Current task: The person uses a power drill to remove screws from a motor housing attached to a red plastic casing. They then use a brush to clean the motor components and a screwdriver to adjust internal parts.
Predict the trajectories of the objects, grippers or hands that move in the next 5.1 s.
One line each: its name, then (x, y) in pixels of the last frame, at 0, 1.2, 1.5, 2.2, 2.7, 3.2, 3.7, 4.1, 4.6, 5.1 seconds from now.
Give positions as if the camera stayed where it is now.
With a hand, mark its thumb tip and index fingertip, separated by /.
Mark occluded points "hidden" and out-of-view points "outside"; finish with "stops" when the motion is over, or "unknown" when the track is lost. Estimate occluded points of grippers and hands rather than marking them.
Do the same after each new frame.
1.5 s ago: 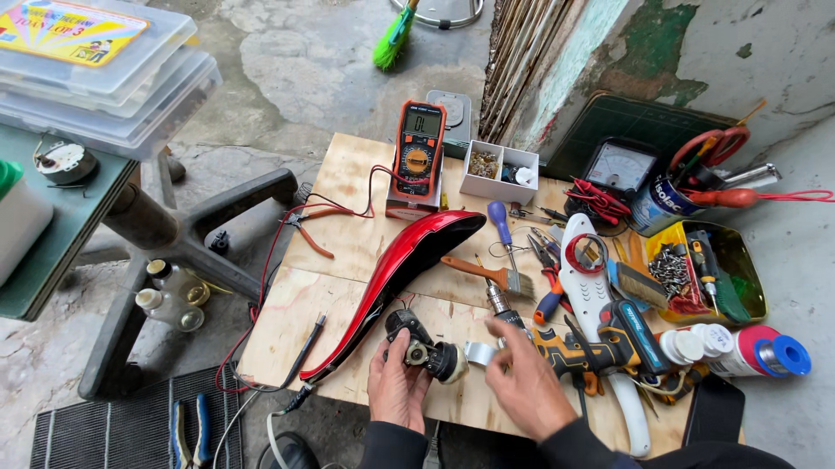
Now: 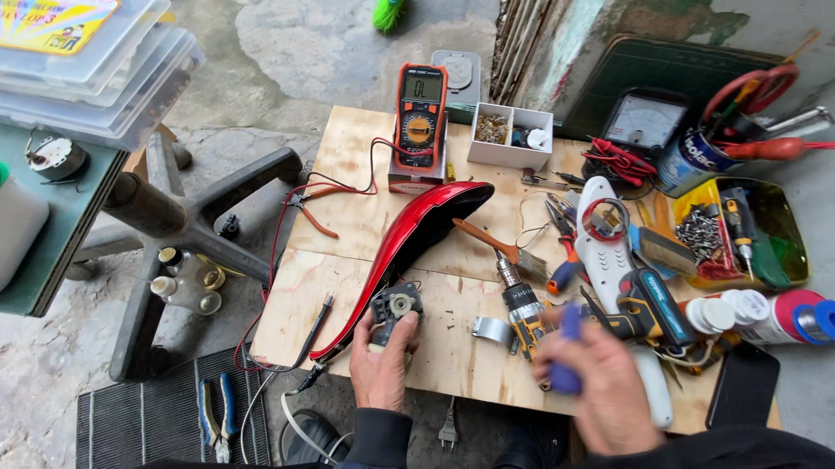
black motor and gearbox assembly: (395, 310) (394, 313) (398, 313) (401, 314) (403, 313) (402, 316) (401, 315) (402, 315) (403, 316) (417, 334)
blue-handled screwdriver: (568, 349) (542, 349) (534, 337) (448, 323) (481, 345) (471, 345) (462, 335) (463, 341) (461, 345) (487, 365)
yellow and black cordless drill: (574, 323) (573, 320) (581, 301) stops
left hand: (409, 316)/(373, 307) (411, 318)/(383, 307) (413, 321)/(384, 307) (413, 322)/(376, 310) (416, 320)/(386, 296) (411, 326)/(383, 301) (410, 326)/(382, 303) (410, 325)/(381, 306) (415, 327)/(383, 306) (399, 336)/(391, 321)
right hand: (548, 342)/(544, 322) (519, 361)/(521, 360) (519, 339)/(526, 342) (436, 336)/(433, 318) (478, 362)/(480, 337) (488, 360)/(482, 336) (481, 350)/(476, 323) (483, 354)/(476, 327) (485, 360)/(475, 331) (513, 384)/(503, 350)

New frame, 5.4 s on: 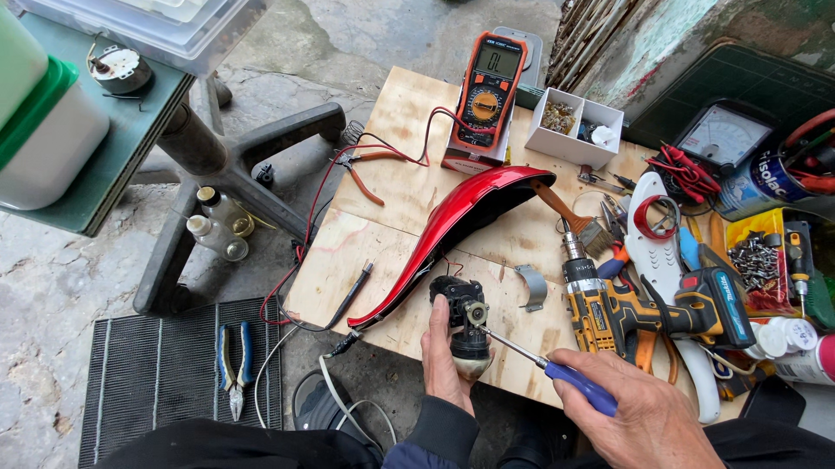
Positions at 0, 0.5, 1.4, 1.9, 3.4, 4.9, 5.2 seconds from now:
black motor and gearbox assembly: (463, 320) (472, 322) (473, 322) (474, 321) (475, 319) (476, 317) (480, 313)
blue-handled screwdriver: (553, 369) (563, 379) (560, 381) (561, 382) (572, 367) (579, 379) (586, 376)
left hand: (438, 302)/(451, 313) (467, 297)/(482, 305) (476, 311)/(489, 314) (484, 315)/(491, 315) (497, 315)/(501, 314) (487, 337)/(493, 316) (490, 339)/(484, 372)
right hand: (561, 388)/(553, 355) (569, 399)/(562, 364) (564, 398)/(560, 371) (568, 405)/(565, 364) (573, 388)/(553, 351) (578, 367)/(562, 376) (581, 362)/(564, 367)

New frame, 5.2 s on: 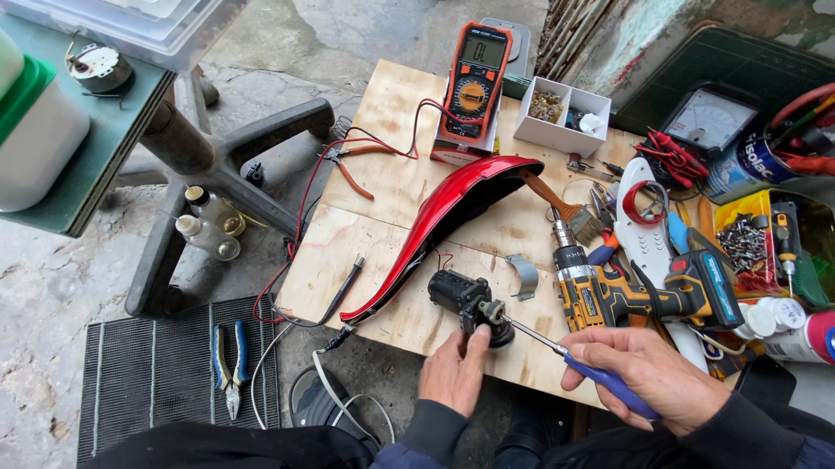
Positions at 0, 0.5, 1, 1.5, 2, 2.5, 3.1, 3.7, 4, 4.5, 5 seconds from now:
black motor and gearbox assembly: (471, 304) (500, 303) (504, 296) (503, 296) (500, 296) (503, 295) (507, 295) (508, 293) (511, 295) (518, 301) (511, 308)
blue-handled screwdriver: (577, 361) (593, 335) (587, 322) (598, 313) (593, 309) (590, 313) (589, 317) (589, 316) (587, 318) (583, 321) (589, 326)
left hand: (482, 328)/(478, 362) (500, 324)/(487, 284) (501, 314)/(501, 288) (502, 295)/(503, 290) (499, 304)/(501, 301) (503, 300)/(503, 298) (506, 302)/(501, 303) (506, 299)/(507, 299) (497, 297)/(506, 294) (512, 315)/(514, 289) (509, 322)/(513, 294)
right hand: (571, 348)/(555, 353) (586, 327)/(574, 330) (589, 328)/(578, 314) (599, 316)/(596, 317) (589, 314)/(581, 299) (585, 321)/(575, 316) (583, 325)/(576, 305) (585, 323)/(580, 312) (582, 327)/(579, 319) (581, 331)/(594, 336) (589, 337)/(600, 332)

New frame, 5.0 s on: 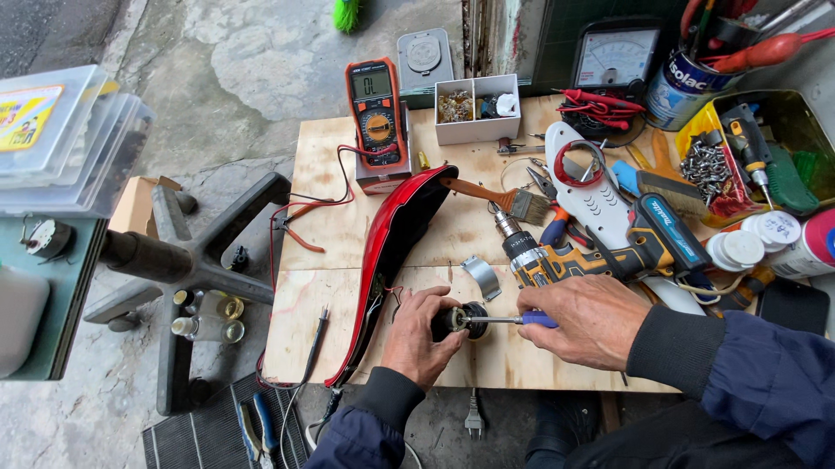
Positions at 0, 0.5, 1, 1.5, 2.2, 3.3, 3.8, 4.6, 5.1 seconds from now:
black motor and gearbox assembly: (459, 320) (452, 331) (452, 331) (451, 330) (452, 330) (454, 332) (456, 332) (454, 335) (450, 338)
blue-handled screwdriver: (526, 319) (534, 332) (534, 331) (528, 335) (527, 335) (523, 337) (517, 329) (517, 323) (492, 269)
left hand: (462, 334)/(457, 306) (463, 344)/(451, 315) (465, 344)/(450, 316) (463, 342)/(455, 313) (464, 342)/(455, 314) (468, 346)/(460, 317) (468, 345)/(460, 315) (466, 347)/(458, 320) (460, 351)/(453, 322)
right hand: (526, 331)/(540, 322) (535, 348)/(529, 321) (533, 346)/(531, 324) (526, 350)/(521, 331) (526, 349)/(524, 333) (518, 342)/(506, 335) (539, 337)/(504, 321) (511, 328)/(535, 330) (489, 284)/(503, 269)

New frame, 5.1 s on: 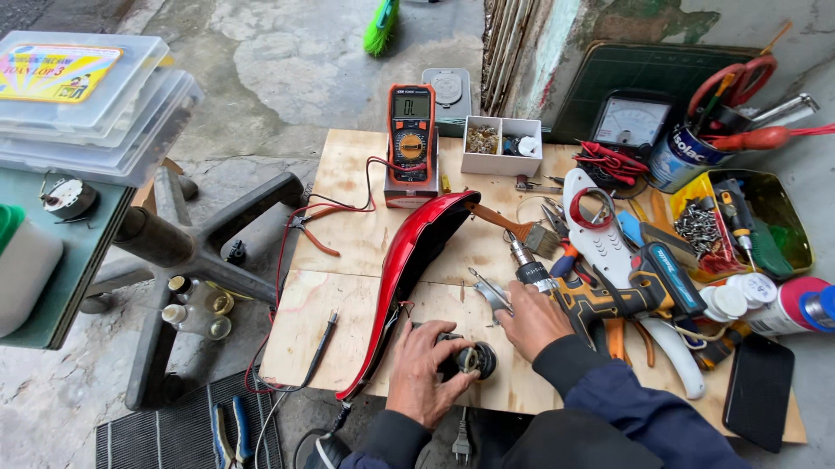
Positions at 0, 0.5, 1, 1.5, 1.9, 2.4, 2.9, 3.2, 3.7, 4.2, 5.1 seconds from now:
black motor and gearbox assembly: (467, 360) (468, 362) (468, 360) (468, 360) (469, 358) (465, 339) (471, 341) stops
blue-handled screwdriver: (504, 298) (490, 289) (474, 281) (495, 278) (488, 293) (604, 299) (573, 337) (562, 367) (557, 366) (560, 352) (554, 351)
curved metal bracket: (491, 297) (477, 286) (461, 281) (461, 265) stops
left hand: (475, 374)/(471, 345) (477, 378)/(474, 349) (477, 374)/(472, 344) (480, 372)/(473, 343) (478, 372)/(472, 343) (476, 349)/(463, 323) (481, 356)/(471, 329) (479, 358)/(479, 331) stops
right hand: (499, 312)/(514, 300) (483, 298)/(490, 283) (465, 298)/(461, 270) (483, 284)/(492, 292) (470, 297)/(458, 300) (565, 280)/(569, 303) (595, 356)/(590, 341) (585, 377)/(580, 371) (581, 374)/(574, 370) (580, 375)/(571, 353) (548, 360)/(562, 378)

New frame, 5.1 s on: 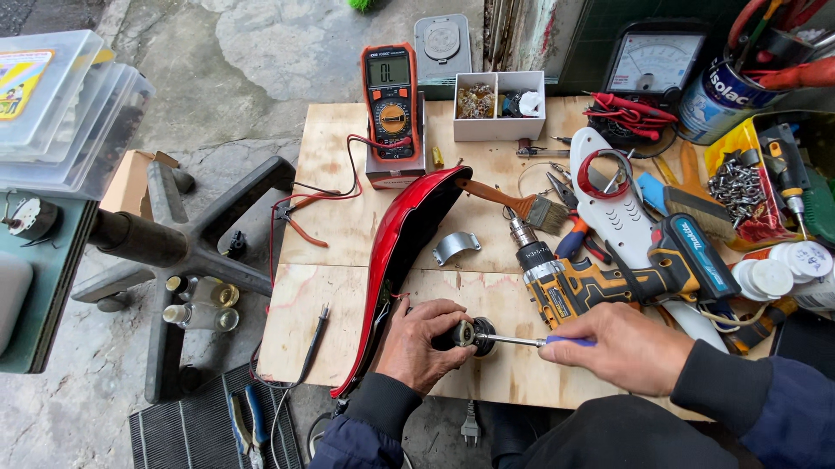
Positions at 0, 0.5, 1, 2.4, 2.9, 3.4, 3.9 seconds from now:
blue-handled screwdriver: (551, 341) (550, 338) (542, 333) (549, 376) (547, 374) (541, 359) (537, 349)
right hand: (543, 352)/(559, 370) (540, 352)/(571, 342) (564, 332)/(548, 334) (557, 394)/(549, 373) (556, 389)/(550, 376) (536, 350)/(541, 384) (534, 362)/(559, 356)

